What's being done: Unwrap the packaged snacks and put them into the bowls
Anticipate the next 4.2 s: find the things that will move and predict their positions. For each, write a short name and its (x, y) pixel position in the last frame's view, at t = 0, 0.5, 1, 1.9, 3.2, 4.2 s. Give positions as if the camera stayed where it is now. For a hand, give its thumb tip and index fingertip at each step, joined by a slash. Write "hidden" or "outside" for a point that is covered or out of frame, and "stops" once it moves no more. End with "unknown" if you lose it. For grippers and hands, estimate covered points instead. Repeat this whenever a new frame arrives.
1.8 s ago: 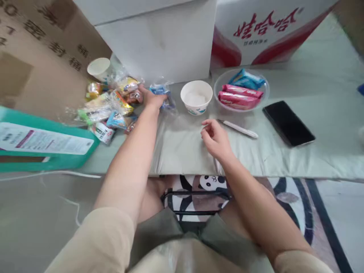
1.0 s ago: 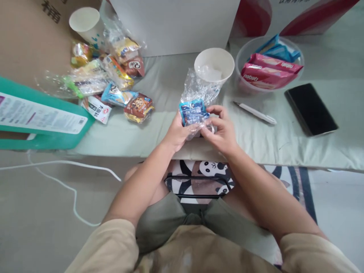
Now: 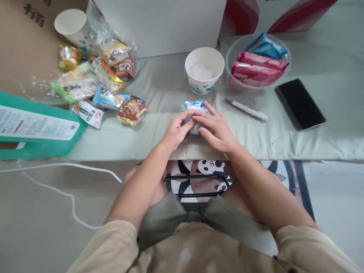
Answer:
blue snack packets: (195, 112) (174, 100) (186, 103) (197, 118) (197, 122) (190, 125)
clear plastic wrap: (195, 115) (179, 99) (189, 104) (195, 112) (184, 123) (189, 114)
white utility knife: (248, 110) (246, 103) (192, 109) (249, 112) stops
left hand: (198, 121)/(200, 115) (179, 114)/(182, 115) (187, 120)/(189, 121) (196, 114)/(179, 96) (181, 133)/(183, 135) (173, 111)/(173, 116)
right hand: (198, 128)/(189, 122) (240, 111)/(242, 108) (189, 113)/(193, 124) (221, 116)/(222, 103) (211, 132)/(207, 135) (190, 135)/(185, 117)

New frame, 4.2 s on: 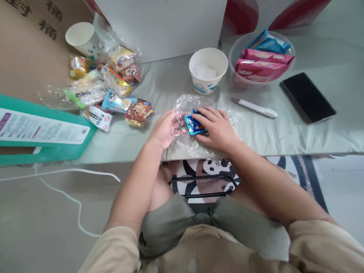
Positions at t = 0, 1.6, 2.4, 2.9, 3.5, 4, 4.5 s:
blue snack packets: (196, 124) outside (245, 45) stops
clear plastic wrap: (195, 112) (206, 120) (207, 123) (191, 120) (204, 124) (196, 122) (202, 123)
left hand: (180, 110)/(180, 115) (179, 103)/(175, 108) (181, 102)/(180, 107) (160, 101)/(161, 104) (190, 144)/(190, 134) (173, 115)/(173, 122) (174, 131)/(170, 132)
right hand: (196, 133)/(191, 116) (277, 26)/outside unknown

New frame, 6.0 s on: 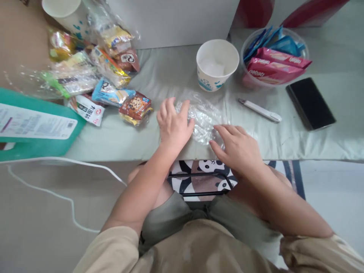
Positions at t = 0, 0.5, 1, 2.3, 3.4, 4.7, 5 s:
clear plastic wrap: (202, 121) (207, 133) (211, 133) (212, 117) (195, 102) hidden hidden
left hand: (190, 120)/(190, 105) (197, 120)/(192, 90) (201, 115)/(202, 111) (198, 115)/(197, 111) (196, 102)/(192, 102) (166, 94)/(167, 95) (150, 91)/(152, 93)
right hand: (213, 139)/(213, 129) (205, 124)/(207, 110) (218, 120)/(220, 113) (225, 115)/(221, 114) (225, 108)/(226, 108) (230, 104)/(228, 105) (296, 31)/(289, 4)

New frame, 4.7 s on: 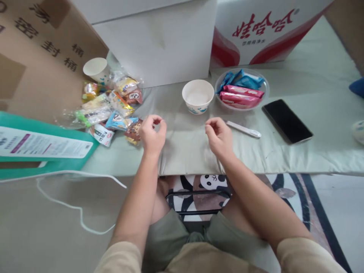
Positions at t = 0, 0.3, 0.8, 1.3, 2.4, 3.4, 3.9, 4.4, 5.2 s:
white utility knife: (243, 130) (243, 130) (243, 130) (243, 130) (243, 130) (195, 128) (195, 138) (220, 126) (232, 135)
brown cookie packet: (134, 132) (134, 132) (134, 132) (134, 132) (172, 129) (181, 122) (166, 116) (186, 135) (183, 137)
yellow snack packet: hidden hidden hidden hidden (170, 136) (182, 128) (170, 119) (187, 135) (189, 138)
clear plastic wrap: (134, 133) (134, 133) (134, 133) (134, 133) (172, 132) (183, 126) (169, 117) (187, 135) (176, 133)
left hand: (159, 123)/(160, 124) (147, 122)/(149, 123) (146, 119)/(148, 121) (140, 120)/(141, 122) (164, 128)/(171, 122) (179, 134)/(176, 119) (166, 125)/(163, 119) (187, 138)/(178, 121) (167, 126)/(167, 125)
right hand: (207, 128)/(206, 129) (247, 76)/(237, 62) (236, 81)/(223, 82) (231, 77)/(217, 75) (184, 141)/(188, 127) (193, 133)/(193, 141) (196, 142)/(201, 151) (223, 131)/(222, 124) (200, 142)/(196, 143)

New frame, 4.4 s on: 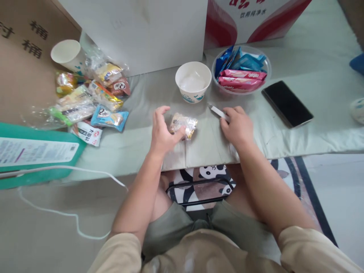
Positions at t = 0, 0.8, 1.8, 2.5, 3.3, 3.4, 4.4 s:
white utility knife: (220, 114) (235, 118) stops
brown cookie packet: (183, 126) (180, 128) (187, 129) (185, 131) (185, 131) (185, 131) (245, 102)
yellow snack packet: (184, 125) (188, 129) (188, 125) (191, 126) (191, 126) (192, 127) (272, 97)
clear plastic wrap: (184, 125) (172, 124) (174, 125) (176, 127) (171, 144) (172, 144) (181, 119)
left hand: (185, 129)/(173, 111) (161, 117)/(162, 116) (146, 124)/(146, 127) (152, 118)/(152, 112) (152, 132)/(146, 131) (153, 124)/(145, 126) (158, 119)/(156, 119)
right hand: (222, 119)/(220, 112) (199, 132)/(195, 133) (218, 125)/(217, 127) (211, 121)/(205, 110) (205, 141)/(201, 138) (205, 137)/(201, 125) (251, 113)/(255, 85)

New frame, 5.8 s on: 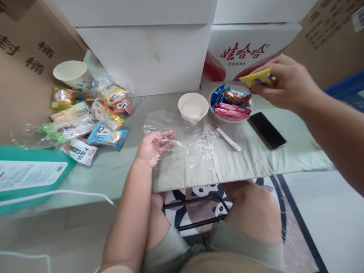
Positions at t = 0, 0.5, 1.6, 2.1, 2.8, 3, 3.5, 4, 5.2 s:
yellow snack packet: (257, 78) (230, 96) (240, 103) stops
clear plastic wrap: (182, 140) (181, 139) (175, 151) (183, 144) (191, 150) (191, 151) (191, 154) (189, 150) (185, 154)
left hand: (162, 136)/(162, 137) (161, 136)/(162, 136) (145, 147)/(138, 145) (157, 162)/(164, 154) (163, 151)/(163, 153) (163, 157)/(163, 148) (160, 147)/(159, 149) (159, 143)/(156, 140) (167, 147)/(161, 137)
right hand: (249, 88)/(244, 78) (225, 101)/(223, 96) (205, 160)/(202, 159) (207, 155)/(209, 146) (214, 147)/(221, 143) (215, 147)/(223, 142) (220, 144)/(225, 140) (223, 145)/(228, 135) (192, 157)/(200, 154)

